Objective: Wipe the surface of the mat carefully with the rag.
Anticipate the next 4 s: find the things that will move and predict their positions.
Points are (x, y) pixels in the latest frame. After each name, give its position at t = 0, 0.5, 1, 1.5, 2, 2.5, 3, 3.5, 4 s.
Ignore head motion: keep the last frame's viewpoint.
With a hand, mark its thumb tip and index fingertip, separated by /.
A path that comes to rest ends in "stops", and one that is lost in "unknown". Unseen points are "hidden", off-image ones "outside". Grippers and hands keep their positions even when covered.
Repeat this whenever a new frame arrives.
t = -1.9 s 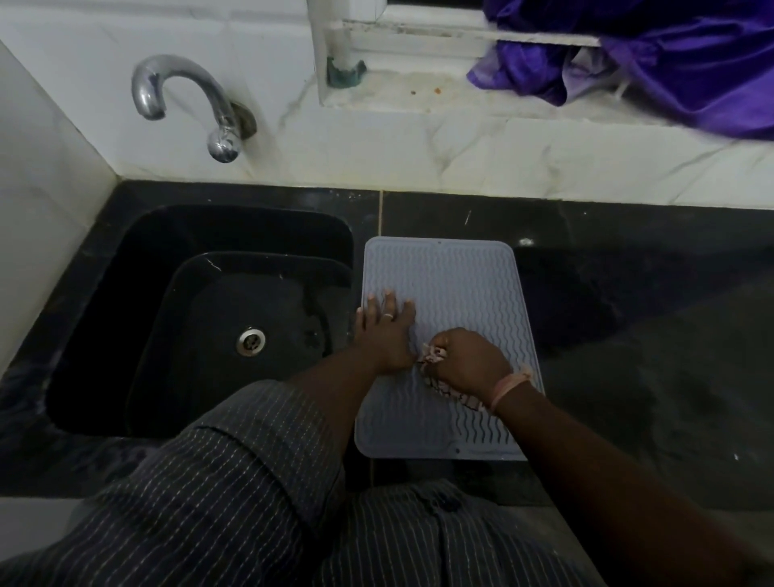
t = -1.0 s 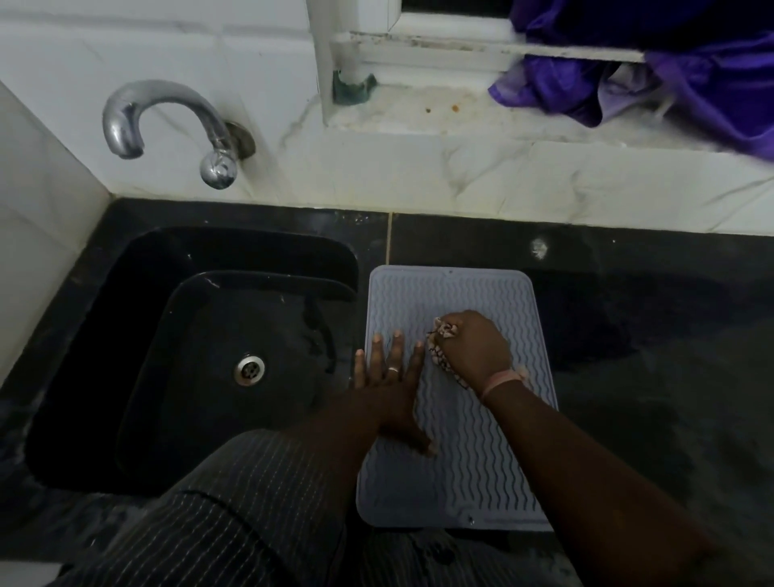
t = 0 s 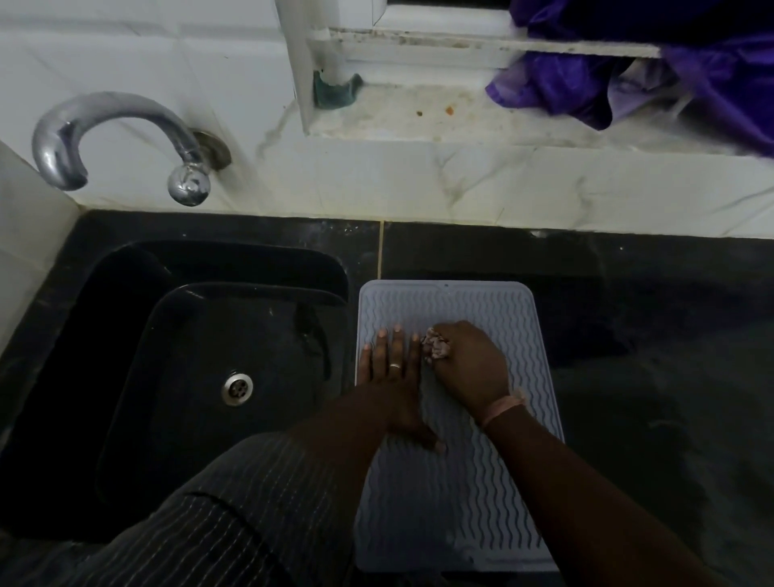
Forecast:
small checkered rag: (435, 346) (431, 285) (440, 346) (440, 353) (441, 290) (443, 339) (450, 397) (456, 449) (455, 491)
right hand: (434, 340)/(432, 342) (430, 279)/(432, 289) (434, 337)/(436, 350) (438, 352)/(437, 352) (443, 291)/(443, 291) (439, 338)/(445, 340) (452, 400)/(455, 399) (459, 451)/(459, 446) (462, 498)/(461, 485)

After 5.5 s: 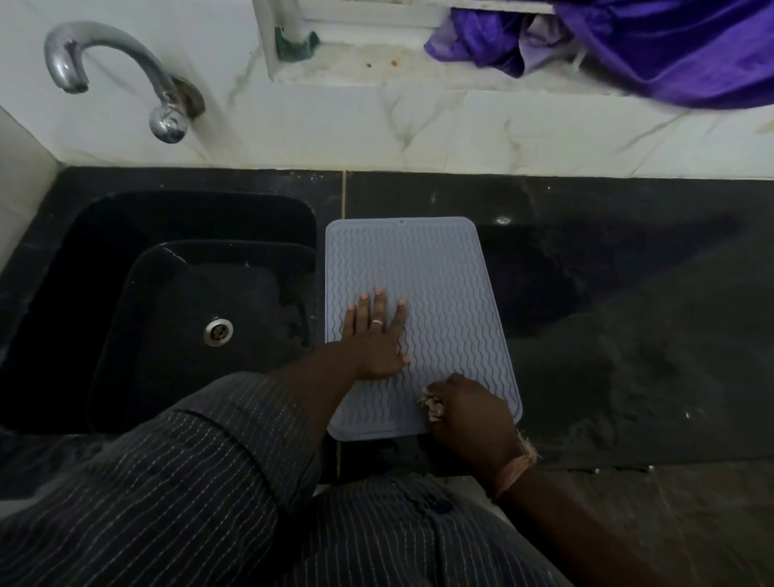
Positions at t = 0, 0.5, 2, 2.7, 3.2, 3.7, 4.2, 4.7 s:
small checkered rag: (432, 407) (423, 358) (415, 305) (415, 299) (412, 282) (414, 281) (402, 227) (404, 260)
left hand: (409, 356)/(400, 302) (413, 363)/(401, 305) (408, 367)/(400, 301) (411, 347)/(389, 260) stops
right hand: (430, 404)/(433, 407) (423, 360)/(428, 365) (414, 301)/(418, 308) (412, 295)/(419, 301) (406, 278)/(415, 283) (410, 278)/(415, 278) (405, 226)/(406, 230) (406, 256)/(409, 257)

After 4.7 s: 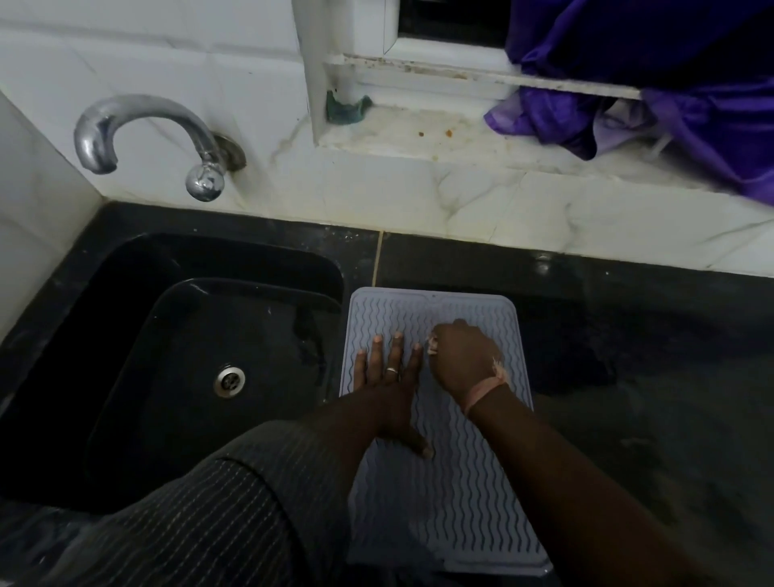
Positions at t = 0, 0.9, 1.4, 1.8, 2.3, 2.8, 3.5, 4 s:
small checkered rag: (433, 346) (439, 490) (471, 503) (447, 417) (441, 357) (437, 307) (443, 409) (445, 442)
left hand: (430, 458)/(416, 344) (424, 443)/(413, 347) (425, 410)/(420, 344) (419, 418)/(422, 347) (413, 416)/(423, 329) (409, 408)/(423, 324) (415, 412)/(421, 323) (428, 406)/(434, 379)
right hand: (436, 343)/(440, 342) (441, 478)/(447, 483) (448, 475)/(467, 497) (441, 410)/(445, 413) (435, 352)/(442, 353) (439, 308)/(441, 303) (445, 403)/(447, 410) (449, 442)/(450, 443)

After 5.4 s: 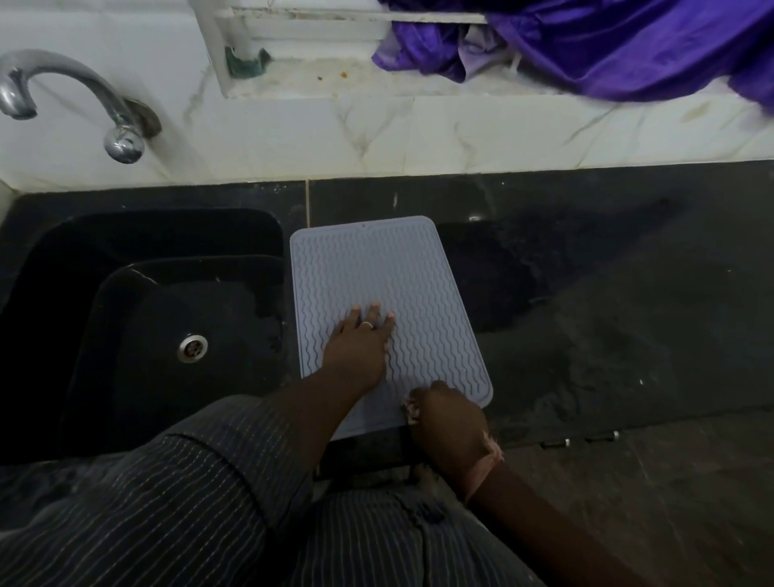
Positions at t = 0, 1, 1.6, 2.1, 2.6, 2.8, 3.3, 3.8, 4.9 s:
small checkered rag: (412, 410) (401, 330) (420, 387) (401, 306) (406, 310) (416, 340) (387, 237) (399, 288) (400, 274)
left hand: (381, 345)/(387, 309) (398, 397)/(382, 313) (408, 385)/(385, 315) (400, 389)/(383, 313) (405, 385)/(384, 309) stops
right hand: (417, 415)/(420, 420) (404, 332)/(402, 333) (418, 386)/(416, 388) (399, 304)/(402, 313) (405, 309)/(400, 309) (408, 333)/(401, 333) (397, 235)/(399, 247) (400, 288)/(401, 294) (405, 274)/(409, 281)

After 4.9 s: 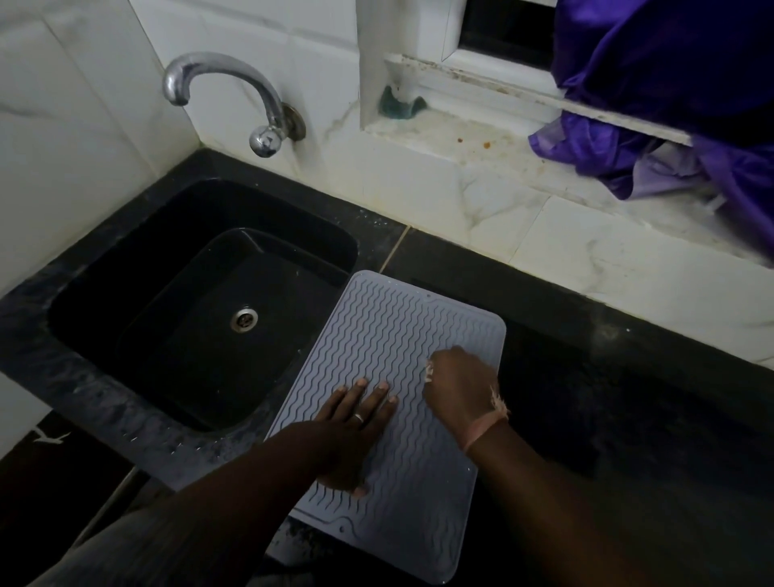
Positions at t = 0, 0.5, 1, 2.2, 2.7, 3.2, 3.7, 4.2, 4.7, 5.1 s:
small checkered rag: (429, 372) (450, 331) (415, 415) (375, 513) (377, 521) (387, 489) (381, 501) (392, 470) (412, 408) (408, 430)
left hand: (361, 494)/(391, 397) (361, 493)/(392, 397) (362, 491)/(391, 396) (356, 470)/(393, 394) (361, 499)/(392, 395) (361, 518)/(389, 396) (362, 517)/(390, 395) (360, 518)/(390, 396) (376, 500)/(393, 392) (392, 468)/(405, 358)
right hand: (434, 375)/(434, 383) (457, 334)/(454, 340) (417, 410)/(419, 409) (367, 510)/(373, 490) (367, 527)/(376, 503) (376, 482)/(386, 491) (370, 493)/(381, 489) (385, 460)/(394, 465) (407, 405)/(415, 408) (397, 423)/(405, 424)

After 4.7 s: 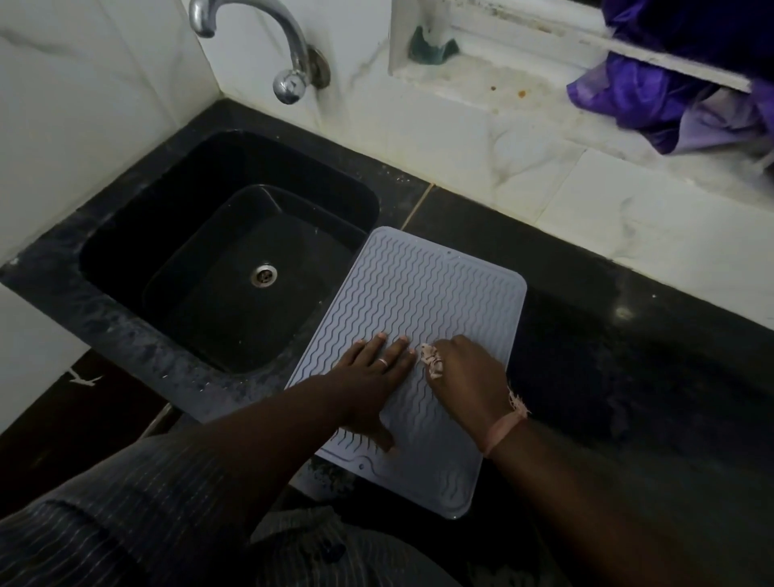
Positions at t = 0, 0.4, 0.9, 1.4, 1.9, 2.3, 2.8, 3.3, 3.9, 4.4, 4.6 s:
small checkered rag: (431, 359) (427, 380) (463, 290) (441, 342) (474, 261) (475, 271) (453, 332) (466, 332) (425, 415) (434, 395) (420, 415)
left hand: (393, 443)/(412, 344) (409, 415)/(425, 312) (406, 417)/(423, 313) (405, 417)/(421, 311) (404, 414)/(422, 312) (404, 415)/(424, 311) (403, 414)/(422, 311) (405, 412)/(424, 339) (399, 412)/(419, 344) (403, 422)/(419, 345) (405, 424)/(419, 347)
right hand: (426, 356)/(433, 360) (417, 372)/(424, 375) (464, 290)/(466, 296) (436, 334)/(437, 337) (476, 256)/(483, 276) (478, 275)/(483, 288) (446, 325)/(447, 349) (458, 322)/(459, 337) (418, 408)/(417, 424) (429, 394)/(429, 404) (411, 416)/(418, 416)

